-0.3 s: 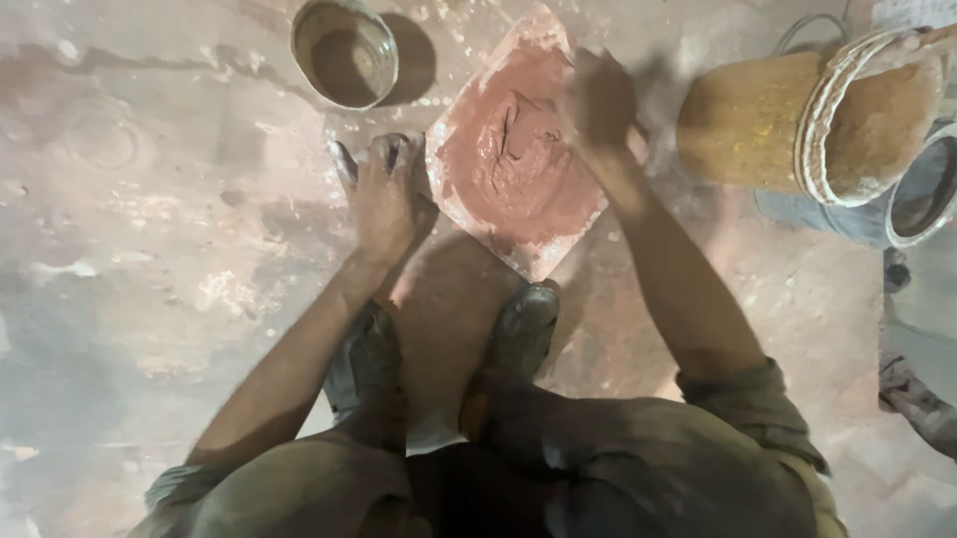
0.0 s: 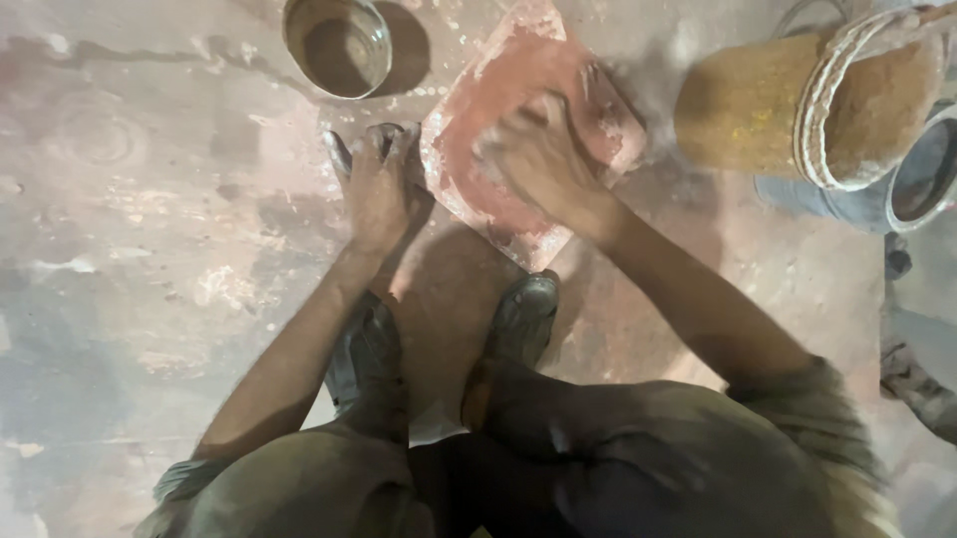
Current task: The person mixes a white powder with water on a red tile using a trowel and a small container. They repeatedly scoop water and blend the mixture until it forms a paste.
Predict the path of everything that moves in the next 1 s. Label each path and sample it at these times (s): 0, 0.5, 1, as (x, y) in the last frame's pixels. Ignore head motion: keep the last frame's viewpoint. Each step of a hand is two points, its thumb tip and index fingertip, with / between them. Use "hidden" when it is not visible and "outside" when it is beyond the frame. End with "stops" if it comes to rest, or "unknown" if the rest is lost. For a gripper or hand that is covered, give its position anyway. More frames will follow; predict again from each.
small metal trowel: (489, 152) (516, 95) (548, 197)
right hand: (509, 154)/(490, 143) (514, 100)/(504, 86) (547, 209)/(526, 203)

